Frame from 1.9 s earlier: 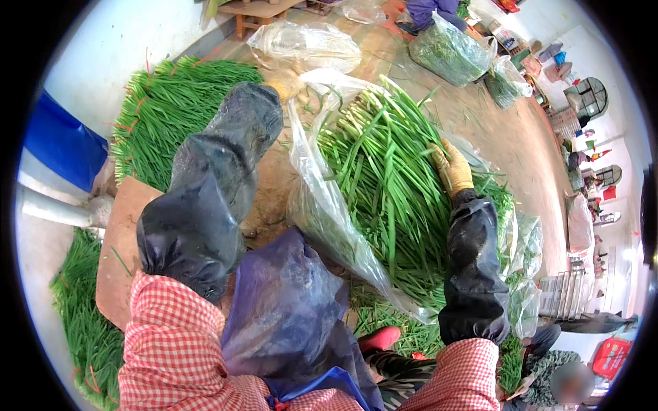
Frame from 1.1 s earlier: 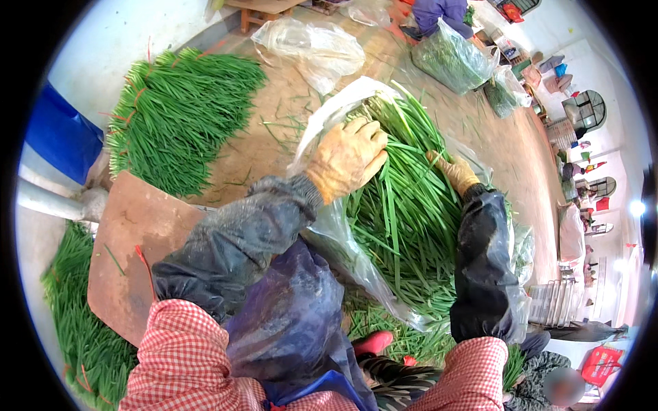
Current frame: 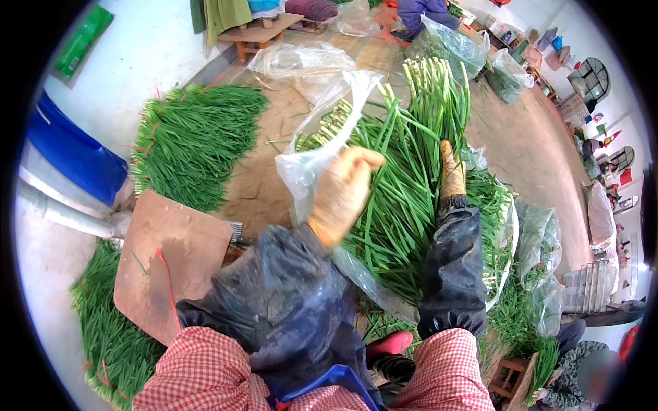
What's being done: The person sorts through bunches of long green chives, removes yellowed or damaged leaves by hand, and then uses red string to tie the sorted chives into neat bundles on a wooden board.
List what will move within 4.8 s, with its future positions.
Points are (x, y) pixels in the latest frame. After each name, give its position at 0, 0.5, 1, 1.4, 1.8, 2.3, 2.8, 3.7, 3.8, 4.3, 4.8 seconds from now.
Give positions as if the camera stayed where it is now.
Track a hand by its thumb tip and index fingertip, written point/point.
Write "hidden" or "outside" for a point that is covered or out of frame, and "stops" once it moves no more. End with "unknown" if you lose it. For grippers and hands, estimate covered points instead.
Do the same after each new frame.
bunch of green chives: (430, 139) (386, 160) (402, 145) (389, 149) (410, 150) (395, 145) (508, 206) (505, 227) (509, 230) (496, 228) (566, 406)
left hand: (364, 165)/(374, 158) (304, 134)/(305, 129) (315, 145)/(319, 134) (319, 117)/(330, 104) (366, 99)/(372, 93) (340, 88)/(369, 81) (513, 159)/(536, 175) (459, 126)/(459, 136) (471, 138)/(476, 143) (489, 202)/(495, 193) (460, 220)/(441, 195)
right hand: (445, 142)/(441, 142) (407, 168)/(424, 147) (416, 177)/(421, 154) (408, 166)/(415, 153) (423, 166)/(426, 153) (431, 193)/(467, 138) (509, 201)/(565, 163) (508, 229)/(544, 202) (512, 236)/(550, 208) (527, 222)/(553, 201) unknown

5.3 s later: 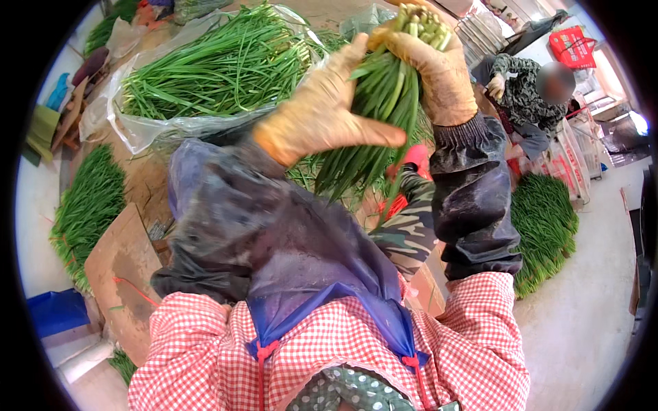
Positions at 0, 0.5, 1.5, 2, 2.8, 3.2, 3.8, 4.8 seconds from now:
bunch of green chives: (382, 103) (384, 164) (317, 176) (247, 194) (200, 203) (188, 230) (210, 201) (205, 228)
left hand: (383, 117)/(364, 44) (365, 137)/(379, 141) (325, 177)/(332, 186) (215, 242)/(231, 217) (170, 235)/(163, 199) (168, 274)/(151, 237) (172, 244)/(168, 202) (169, 273)/(161, 242)
right hand: (383, 39)/outside (381, 173)/(378, 158) (359, 159)/(325, 159) (359, 107)/(347, 102) (387, 56)/(345, 60) (398, 225)/(400, 212) (355, 147)/(351, 98) (242, 172)/(244, 156)

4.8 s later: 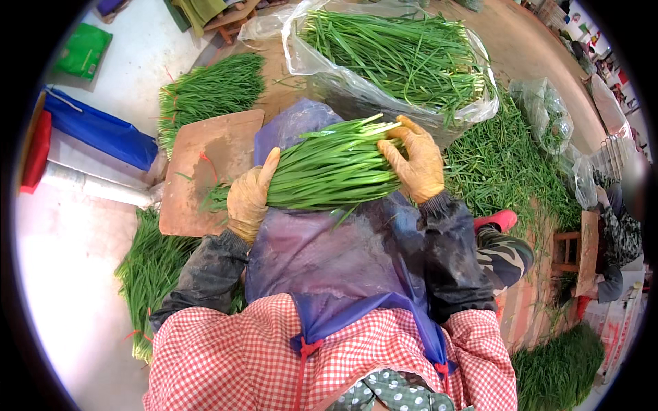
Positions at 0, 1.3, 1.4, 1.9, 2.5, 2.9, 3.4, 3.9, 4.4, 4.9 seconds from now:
bunch of green chives: (324, 166) (355, 163) (356, 161) (350, 154) (343, 152) (343, 147) (344, 150) (351, 150) (353, 150) (343, 142)
left hand: (262, 180)/(278, 150) (304, 170)/(316, 143) (303, 170)/(317, 143) (301, 184)/(299, 191) (292, 180)/(290, 194) (298, 176)/(295, 191) (297, 173)/(289, 188) (304, 174)/(305, 181) (309, 168)/(298, 185) (297, 169)/(288, 186)
right hand: (387, 145)/(395, 135) (436, 162)/(428, 157) (425, 160)/(417, 155) (438, 180)/(437, 184) (470, 162)/(461, 169) (464, 163)/(456, 164) (450, 138)/(448, 133) (403, 132)/(398, 134) (390, 131)/(391, 130) (418, 155)/(425, 157)

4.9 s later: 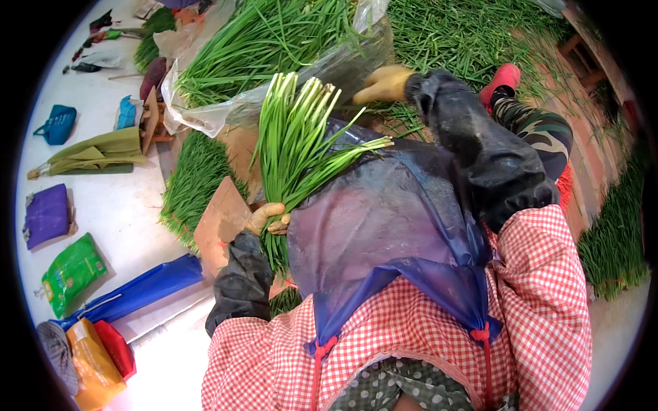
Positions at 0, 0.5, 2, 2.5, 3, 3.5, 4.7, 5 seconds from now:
bunch of green chives: (293, 149) (287, 151) (304, 157) (281, 153) (275, 123) (270, 189) (274, 181) (254, 167)
left hand: (280, 203)/(285, 221) (280, 205)/(284, 220) (287, 202)/(290, 215) (281, 208)/(288, 223) (233, 168)/(233, 145) (248, 239)/(242, 211) (241, 222)/(243, 184) (207, 190)/(219, 154)
right hand: (359, 100)/(373, 90) (339, 143)/(349, 138) (282, 69)/(280, 67) (352, 127)/(362, 123) (373, 50)/(371, 37) (369, 135)/(362, 128) (392, 129)/(392, 123) (331, 134)/(319, 119)

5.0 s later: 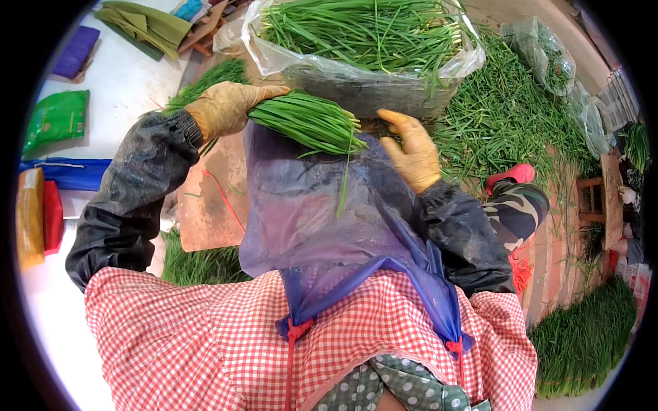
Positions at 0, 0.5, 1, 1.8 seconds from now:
bunch of green chives: (303, 121) (310, 97) (316, 50) (279, 164)
left hand: (248, 113)/(283, 90) (244, 72)/(301, 59) (248, 37)/(293, 11) (250, 222)/(240, 182)
right hand: (384, 137)/(383, 120) (368, 120)/(360, 102) (379, 140)/(380, 144) (319, 169)/(317, 136)

